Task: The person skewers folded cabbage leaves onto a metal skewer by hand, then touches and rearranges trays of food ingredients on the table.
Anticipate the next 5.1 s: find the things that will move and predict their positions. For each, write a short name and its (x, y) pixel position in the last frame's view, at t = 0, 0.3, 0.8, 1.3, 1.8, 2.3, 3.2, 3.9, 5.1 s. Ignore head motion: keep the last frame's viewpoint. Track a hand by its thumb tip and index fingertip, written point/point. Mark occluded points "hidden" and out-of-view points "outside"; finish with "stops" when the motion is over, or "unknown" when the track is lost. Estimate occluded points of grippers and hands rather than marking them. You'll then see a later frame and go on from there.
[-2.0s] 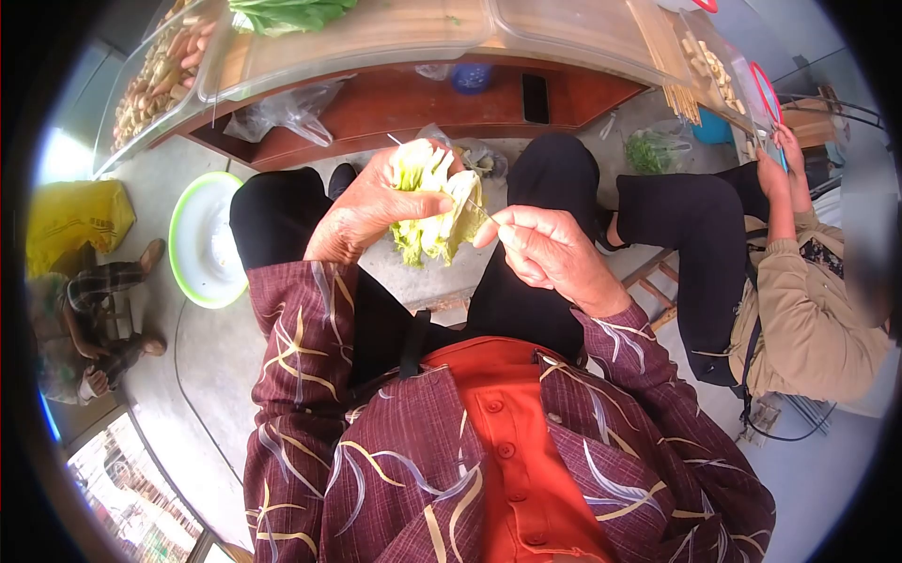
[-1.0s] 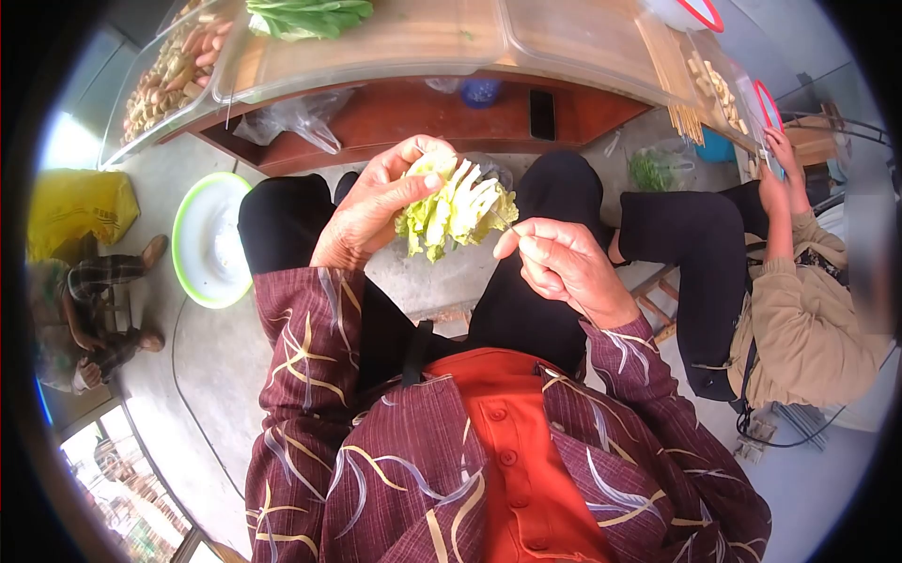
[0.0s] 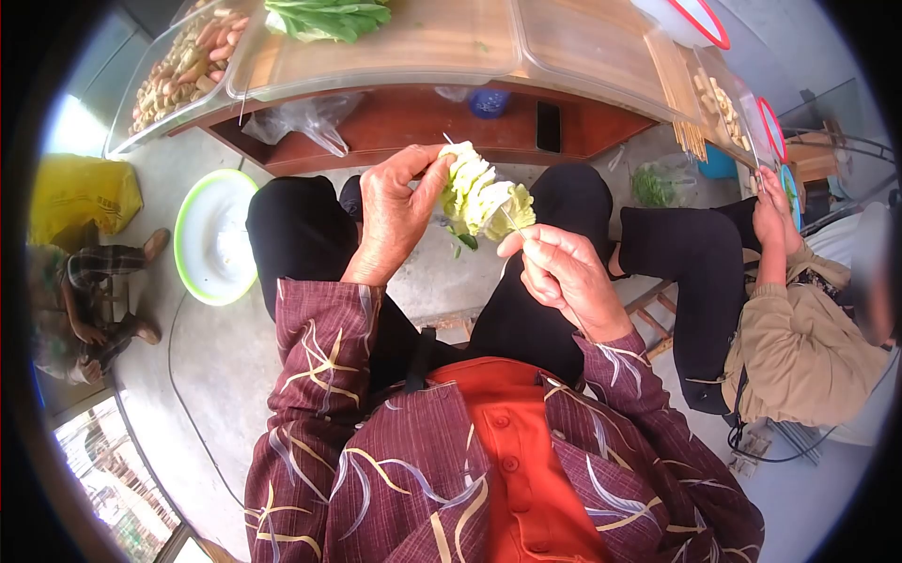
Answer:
metal skewer of folded cabbage leaves: (483, 196) (485, 184) (484, 165) (496, 159) (504, 164) (507, 166) (598, 174) (568, 160) (518, 154)
left hand: (451, 163)/(452, 152) (436, 156)/(432, 135) (490, 196)/(482, 179) (491, 199)/(487, 191) (483, 190)/(480, 184) (487, 193)/(483, 183) (612, 243)/(610, 241) (539, 282)/(545, 261) (510, 269)/(518, 257)
right hand: (534, 238)/(504, 256) (533, 230)/(507, 246) (524, 221)/(493, 230) (527, 229)/(499, 235) (533, 226)/(503, 238) (525, 229)/(502, 243) (584, 224)/(558, 234) (550, 225)/(531, 225) (534, 226)/(509, 226)

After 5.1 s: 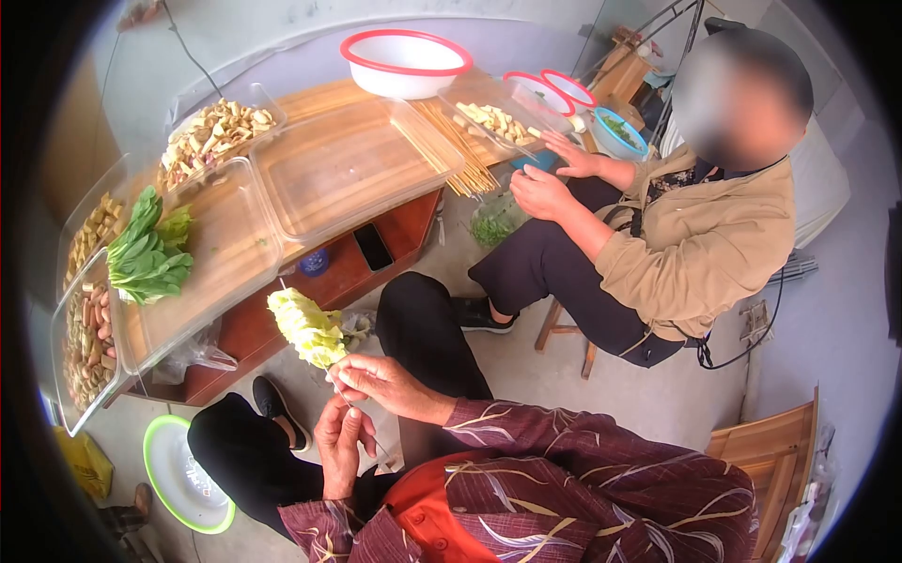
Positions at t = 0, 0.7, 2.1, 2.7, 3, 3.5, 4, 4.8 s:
metal skewer of folded cabbage leaves: (307, 328) (279, 330) (280, 340) (230, 297) (162, 216) (141, 231) (153, 229) (151, 238)
left hand: (356, 409)/(360, 395) (331, 405)/(336, 392) (356, 404)/(355, 391) (245, 423)/(231, 396) (149, 346)/(142, 317) (127, 307)/(129, 301) (127, 313)/(132, 306) (139, 222)/(121, 201)
right hand: (346, 373)/(335, 380) (385, 422)/(333, 398) (293, 350)/(285, 317) (359, 318)/(347, 314) (365, 321)/(352, 319) (368, 325)/(358, 325) (486, 187)/(490, 170) (397, 288)/(388, 281)

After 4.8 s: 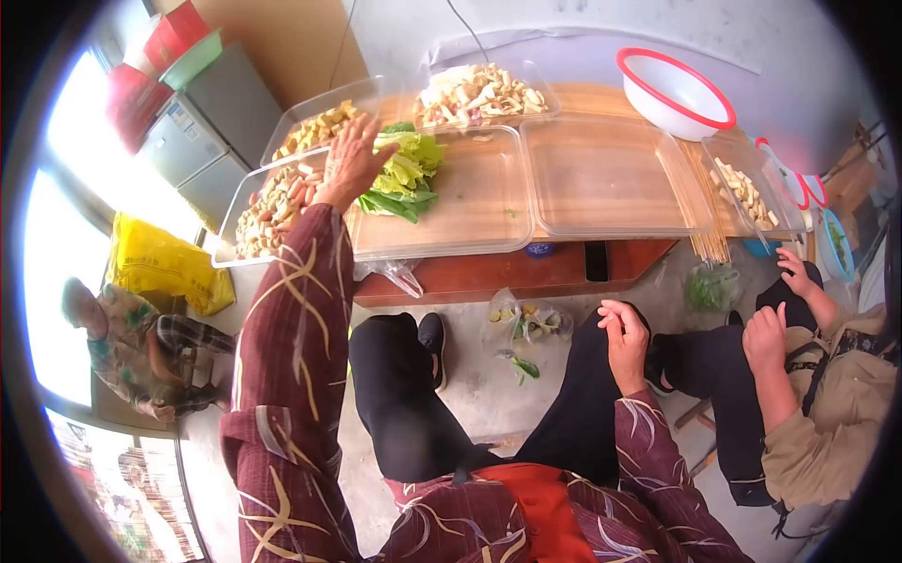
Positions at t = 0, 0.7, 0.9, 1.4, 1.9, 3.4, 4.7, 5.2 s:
left hand: (393, 144)/(376, 118) (401, 171)/(385, 142) (417, 148)/(416, 115) (503, 140)/(506, 107) (514, 357)/(515, 344) (549, 301)/(546, 298) (685, 393)/(713, 354) (468, 100)/(472, 99)
right hand: (614, 315)/(609, 305) (623, 316)/(618, 306) (621, 318)/(616, 307) (608, 319)/(603, 310) (594, 334)/(588, 324) (570, 324)/(570, 308) (557, 327)/(561, 304) (528, 323)/(525, 317)

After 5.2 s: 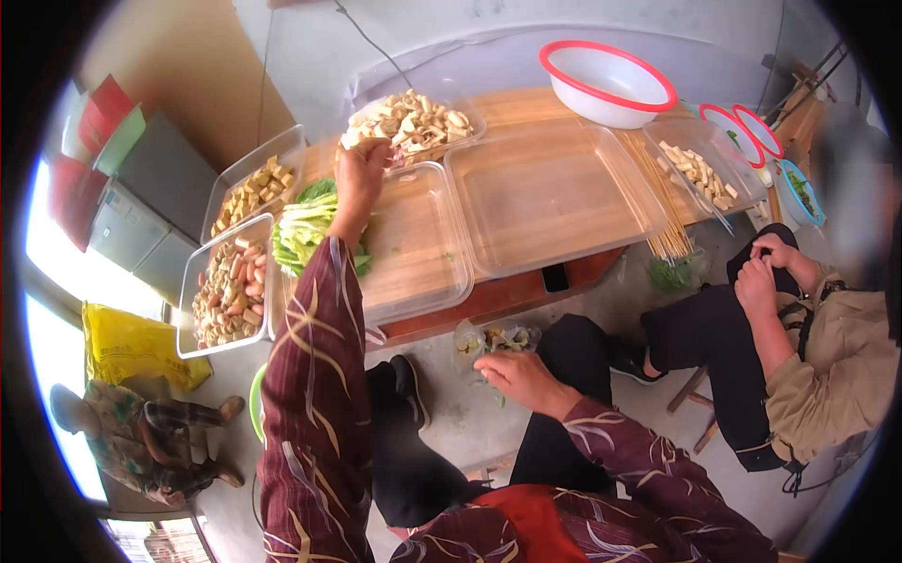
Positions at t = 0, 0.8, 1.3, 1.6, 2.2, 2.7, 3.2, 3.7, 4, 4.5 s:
small pale food piece: hidden (362, 129) (531, 207) hidden hidden hidden hidden hidden hidden hidden
left hand: (381, 148)/(386, 144) (350, 119)/(361, 120) (531, 168)/(558, 162) (621, 346)/(641, 309) (422, 154)/(420, 143) (481, 392)/(479, 388) (497, 390)/(496, 381) (450, 352)/(464, 344) (481, 374)/(479, 361) (453, 364)/(462, 356)
right hand: (487, 371)/(483, 365) (492, 382)/(489, 372) (495, 381)/(500, 375) (491, 385)/(496, 380) (489, 389)/(496, 385) (479, 397)/(477, 392) (471, 407)/(461, 394) (440, 294)/(434, 251) (392, 239)/(390, 185) (424, 403)/(421, 389)

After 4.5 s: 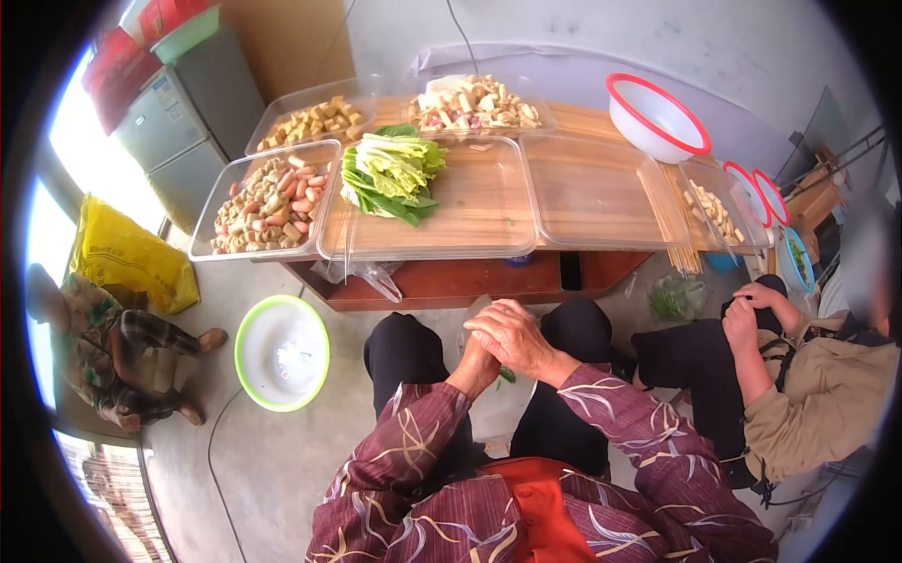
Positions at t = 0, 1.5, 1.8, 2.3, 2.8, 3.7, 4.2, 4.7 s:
right hand: (476, 339)/(474, 327) (496, 308)/(486, 330) stops

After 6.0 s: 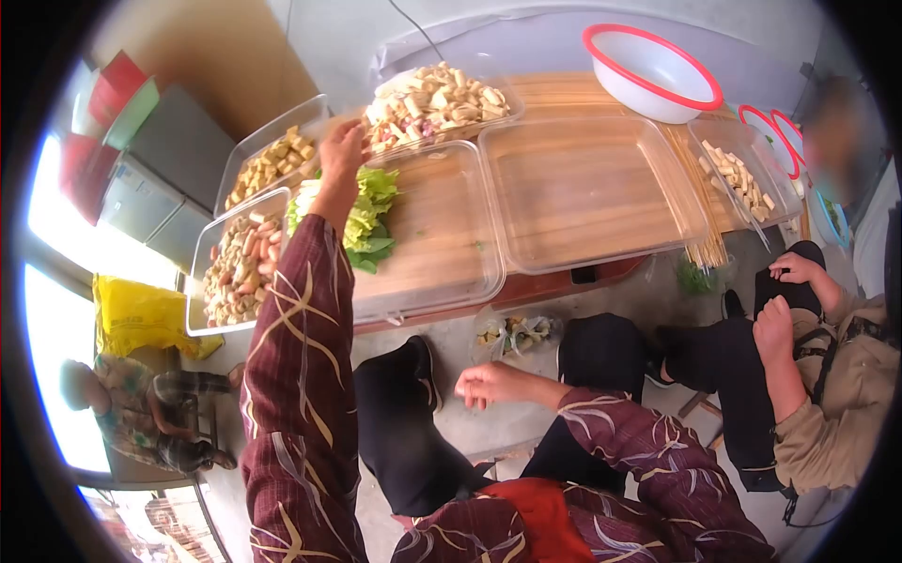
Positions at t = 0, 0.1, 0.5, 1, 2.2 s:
left hand: (361, 125)/(363, 121) (355, 121)/(350, 118) (356, 124)/(339, 119) (341, 147)/(342, 148) (359, 133)/(359, 125)
right hand: (461, 389)/(460, 396) (461, 393)/(460, 399) (468, 357)/(464, 372) (605, 245)/(577, 268) (612, 236)/(602, 256)

